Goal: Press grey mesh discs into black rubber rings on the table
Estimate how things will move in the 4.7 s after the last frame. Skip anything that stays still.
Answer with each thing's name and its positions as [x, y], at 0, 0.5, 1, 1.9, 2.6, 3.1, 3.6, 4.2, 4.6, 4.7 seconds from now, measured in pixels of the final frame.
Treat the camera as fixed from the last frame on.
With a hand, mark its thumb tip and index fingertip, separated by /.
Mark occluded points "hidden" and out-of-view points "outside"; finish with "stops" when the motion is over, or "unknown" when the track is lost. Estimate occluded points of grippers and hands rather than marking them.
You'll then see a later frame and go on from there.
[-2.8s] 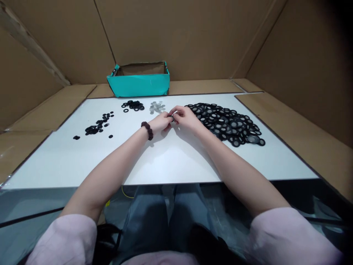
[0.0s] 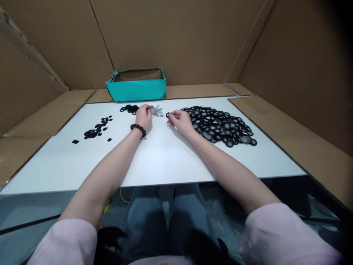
black rubber ring: [168, 115] [168, 114] [169, 118] stops
grey mesh disc: [152, 107] [164, 112] [168, 118] stops
left hand: [148, 111]/[154, 110] [163, 116]/[165, 112] [167, 119]/[167, 120] [165, 118]/[170, 116] [167, 119]/[166, 121] [165, 117]/[169, 117] [166, 121]/[170, 120] [168, 122]/[167, 122] [166, 120]/[169, 118] [166, 120]/[169, 118]
right hand: [168, 115]/[169, 118] [163, 116]/[168, 117] [169, 121]/[169, 123] stops

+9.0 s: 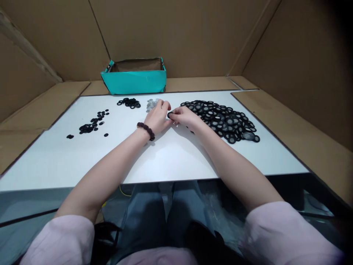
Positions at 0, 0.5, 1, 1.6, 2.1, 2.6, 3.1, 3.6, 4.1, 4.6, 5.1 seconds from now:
black rubber ring: [169, 115] [172, 115] [196, 99] hidden hidden hidden hidden hidden hidden hidden hidden
black rubber ring: hidden hidden hidden hidden [143, 99] [172, 103] [170, 106] [170, 107] [169, 108] stops
grey mesh disc: hidden hidden hidden hidden hidden hidden hidden hidden [161, 106] [167, 109] [168, 111]
left hand: [168, 119]/[171, 112] [165, 118]/[173, 114] [129, 108]/[132, 98] [124, 105]/[129, 103] [138, 100]/[143, 97] [145, 104]/[151, 105] [147, 109]/[149, 110] [147, 108]/[149, 109] [160, 107]/[159, 106] [165, 111]/[166, 108] [167, 112]/[166, 111]
right hand: [169, 116]/[172, 120] [169, 117]/[170, 119] [195, 102]/[190, 100] [193, 100]/[191, 103] [175, 103]/[174, 103] [175, 105]/[175, 107] [172, 107]/[173, 109] [172, 108]/[173, 111] [173, 109]/[173, 111] [168, 111]/[169, 112] [167, 113]/[169, 115]

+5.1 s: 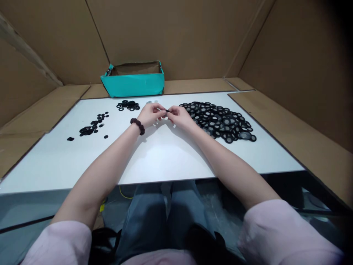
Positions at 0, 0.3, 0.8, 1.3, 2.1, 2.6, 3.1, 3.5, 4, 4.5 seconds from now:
right hand: [165, 114]/[167, 116] [168, 114]/[169, 116] [168, 114]/[169, 116] [165, 119]/[167, 119] [165, 118]/[168, 118] [163, 119]/[168, 119] [167, 121]/[170, 122] [166, 116]/[168, 118] [166, 121]/[169, 121] [167, 118]/[170, 119]

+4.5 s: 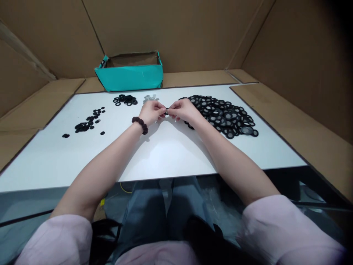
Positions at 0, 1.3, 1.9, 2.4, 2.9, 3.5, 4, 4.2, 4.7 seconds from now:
black rubber ring: [167, 111] [167, 109] [166, 108] [167, 110] [169, 111] [195, 94] hidden hidden hidden
black rubber ring: [117, 104] [117, 104] [117, 104] [117, 104] [117, 104] [131, 98] [144, 92] [168, 102] [168, 105]
left hand: [165, 111]/[165, 111] [162, 110]/[167, 107] [167, 114]/[168, 106] [165, 116]/[169, 108] [166, 115]/[171, 110] [117, 106]/[121, 105] [141, 97]/[146, 95] [165, 105]/[170, 98] [142, 106]/[143, 107]
right hand: [166, 113]/[168, 114] [165, 110]/[167, 112] [166, 109]/[167, 111] [167, 112]/[168, 112] [169, 115]/[169, 114] [195, 96]/[190, 95] [176, 95]/[174, 98] [167, 99]/[169, 104] [168, 103]/[170, 106]

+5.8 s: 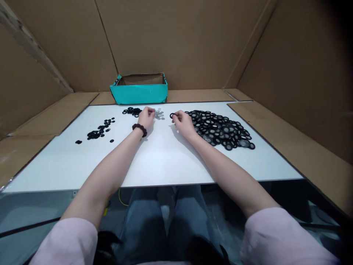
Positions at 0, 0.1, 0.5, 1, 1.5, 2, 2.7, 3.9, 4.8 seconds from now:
black rubber ring: [172, 116] [171, 116] [171, 116] [170, 117] [170, 121] stops
grey mesh disc: [155, 110] [161, 112] [166, 114] [169, 118] [169, 121] stops
left hand: [153, 115]/[155, 113] [159, 114]/[159, 114] [167, 116]/[165, 114] [169, 120]/[167, 116] [167, 120]/[167, 122] [168, 119]/[168, 120] [168, 122]/[170, 122] [168, 121]/[170, 120] [168, 120]/[170, 119]
right hand: [171, 116]/[173, 119] [170, 117]/[171, 119] [170, 117]/[171, 120] [168, 119]/[170, 120] [170, 122]/[171, 123] [170, 120]/[170, 121] [166, 125]/[170, 125] [168, 123]/[171, 123] [168, 121]/[170, 121]

